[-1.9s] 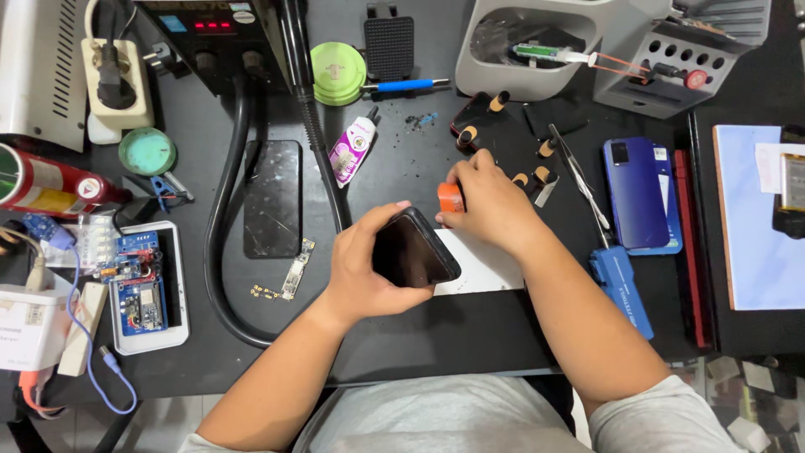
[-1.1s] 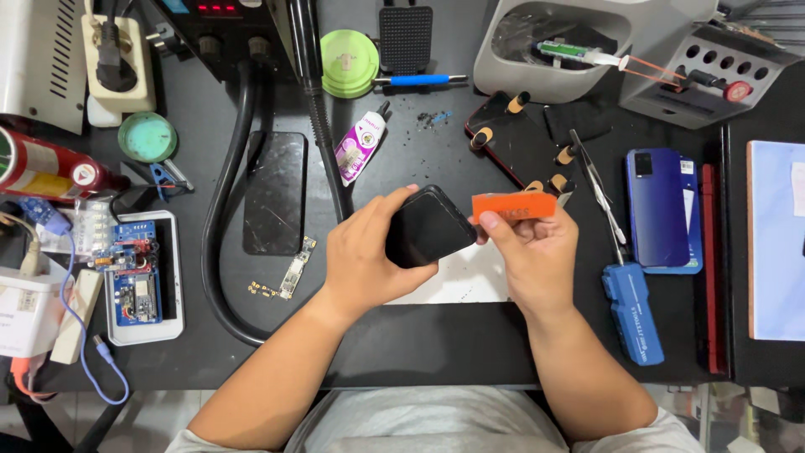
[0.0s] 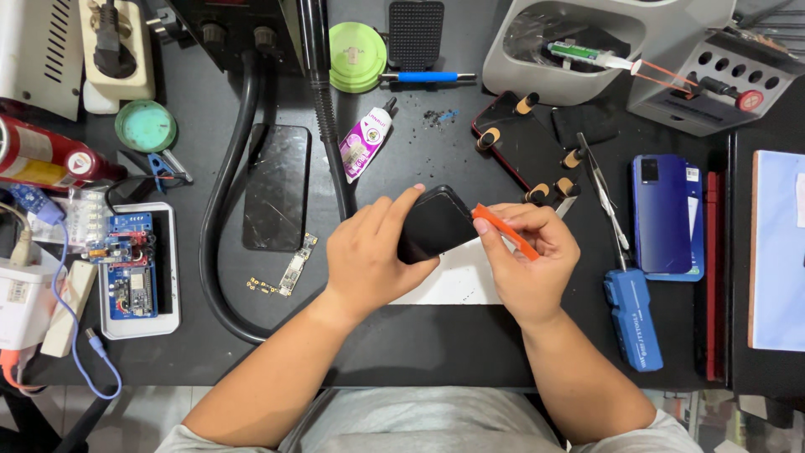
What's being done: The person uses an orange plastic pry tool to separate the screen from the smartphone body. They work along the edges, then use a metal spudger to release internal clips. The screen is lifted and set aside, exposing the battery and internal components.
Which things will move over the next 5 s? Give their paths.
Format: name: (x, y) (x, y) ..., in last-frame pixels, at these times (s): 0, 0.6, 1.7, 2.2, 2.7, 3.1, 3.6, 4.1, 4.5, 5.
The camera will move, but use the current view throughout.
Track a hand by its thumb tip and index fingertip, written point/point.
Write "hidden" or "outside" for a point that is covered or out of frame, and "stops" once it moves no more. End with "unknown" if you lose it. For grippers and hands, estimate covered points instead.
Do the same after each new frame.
black smartphone body: (434, 224) (436, 230) (435, 253) (429, 259) (431, 259) (432, 259) (430, 263) (439, 279) (444, 285) (437, 269)
orange plastic pry tool: (506, 232) (493, 240) (484, 217) (481, 224) (478, 219) (475, 215) (460, 223) (461, 226) (476, 226) (453, 221)
left hand: (430, 249)/(420, 186) (431, 257)/(425, 193) (439, 285)/(427, 219) (440, 296)/(416, 232) (440, 293)/(411, 239) (443, 293)/(413, 240) (440, 295)/(425, 213) (435, 303)/(436, 251) (435, 310)/(443, 264) (443, 312)/(463, 281)
right hand: (482, 223)/(502, 225) (478, 226)/(496, 231) (467, 223)/(473, 210) (466, 231)/(457, 221) (464, 230)/(456, 224) (462, 230)/(451, 224) (467, 233)/(449, 229) (462, 251)/(455, 251) (485, 239)/(492, 209) (485, 278)/(458, 254)

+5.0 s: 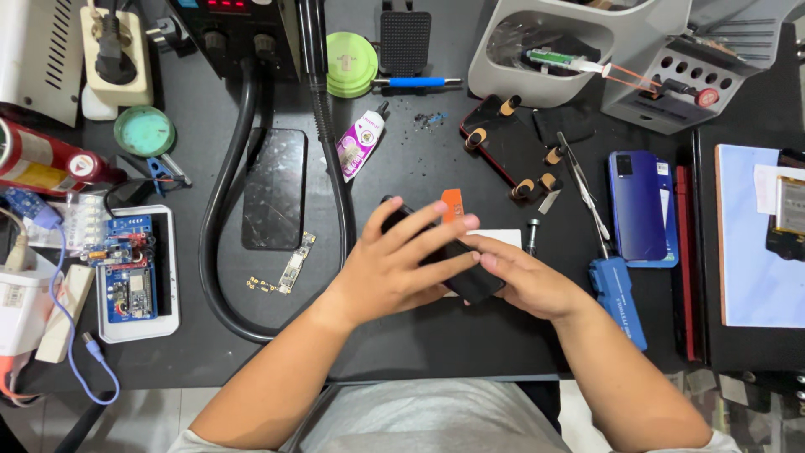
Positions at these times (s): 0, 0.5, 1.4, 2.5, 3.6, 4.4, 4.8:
black smartphone body: (440, 250) (428, 217) (428, 212) (428, 216) (432, 214) (382, 218) (387, 219)
black phone back cover: hidden hidden hidden hidden hidden (455, 205) (470, 190)
left hand: (449, 287)/(468, 253) (437, 249)/(410, 161) (437, 263)/(410, 186) (433, 263)/(408, 185) (436, 263)/(422, 186) (337, 198)/(407, 189) (367, 200)/(410, 183)
right hand: (485, 260)/(457, 240) (437, 275)/(440, 220) (457, 228)/(451, 166) (478, 212)/(453, 175) (486, 209)/(462, 179) (471, 239)/(470, 203) (484, 221)/(497, 180)

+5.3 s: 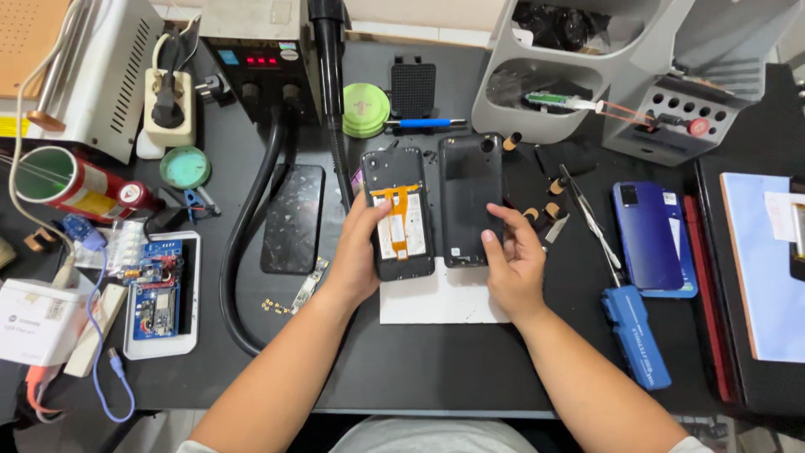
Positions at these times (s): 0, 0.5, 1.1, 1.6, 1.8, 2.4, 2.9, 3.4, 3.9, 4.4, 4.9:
black smartphone body: (399, 214) (405, 224) (404, 219) (404, 222) (401, 222) (364, 209) (411, 259) (345, 214) (345, 212) (346, 215) (356, 214)
black phone back cover: (472, 201) (466, 219) (461, 213) (460, 213) (459, 215) (485, 219) (440, 210) (435, 213) (422, 202) (414, 245) (425, 244)
orange plastic pry tool: hidden hidden hidden hidden hidden (457, 248) (457, 248) (457, 248) (457, 220) (457, 194) (471, 202)
left hand: (382, 204)/(394, 177) (378, 203)/(398, 177) (376, 201)/(397, 177) (378, 204)/(396, 175) (373, 203)/(394, 178) (328, 198)/(362, 169) (358, 219)/(416, 213) (278, 201)/(335, 165) (278, 200)/(339, 166) (276, 203)/(340, 170) (294, 204)/(349, 175)
right hand: (483, 235)/(490, 208) (483, 245)/(503, 199) (480, 242)/(493, 203) (475, 241)/(494, 198) (472, 245)/(493, 200) (526, 224)/(527, 212) (480, 230)/(484, 210) (471, 200)/(463, 188) (448, 185)/(440, 172) (440, 234)/(449, 210) (445, 264)/(463, 214)

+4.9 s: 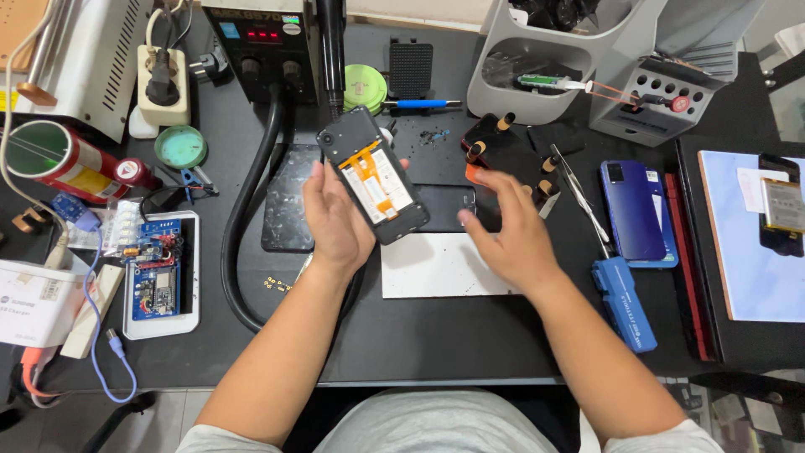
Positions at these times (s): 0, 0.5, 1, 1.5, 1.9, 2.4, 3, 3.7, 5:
black smartphone body: (374, 175) (471, 205) (464, 265) (463, 262) (464, 250) (464, 252) (458, 252) (454, 237) (453, 235)
small metal screwdriver: (546, 235) (546, 235) (546, 235) (544, 243) (542, 250) (539, 258) (554, 170) (506, 190) (496, 201)
left hand: (316, 164)/(366, 138) (443, 289)/(418, 180) (423, 305)/(422, 216) (425, 296)/(436, 232) (430, 287)/(435, 227) (429, 284)/(432, 227) (461, 280)/(474, 232) (454, 262)/(467, 216) (452, 260)/(467, 217)
right hand: (457, 225)/(474, 176) (466, 255)/(490, 181) (502, 303)/(470, 244) (500, 302)/(482, 246) (514, 267)/(519, 221) (535, 275)/(550, 236) (525, 178)/(575, 138) (484, 198)/(515, 158) (488, 210)/(496, 179)

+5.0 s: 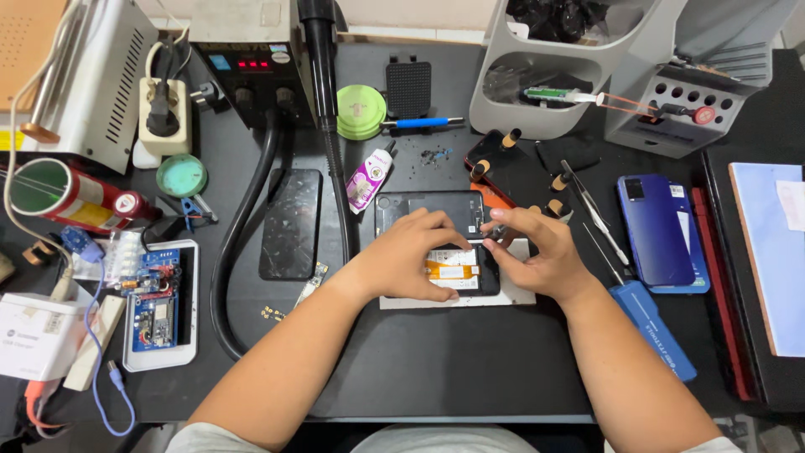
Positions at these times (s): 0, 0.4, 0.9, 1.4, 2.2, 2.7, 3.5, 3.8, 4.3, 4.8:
right hand: (488, 244)/(493, 212) (489, 241)/(498, 215) (492, 242)/(495, 211) (493, 237)/(497, 212) (501, 232)/(495, 213) (491, 242)/(492, 215) stops

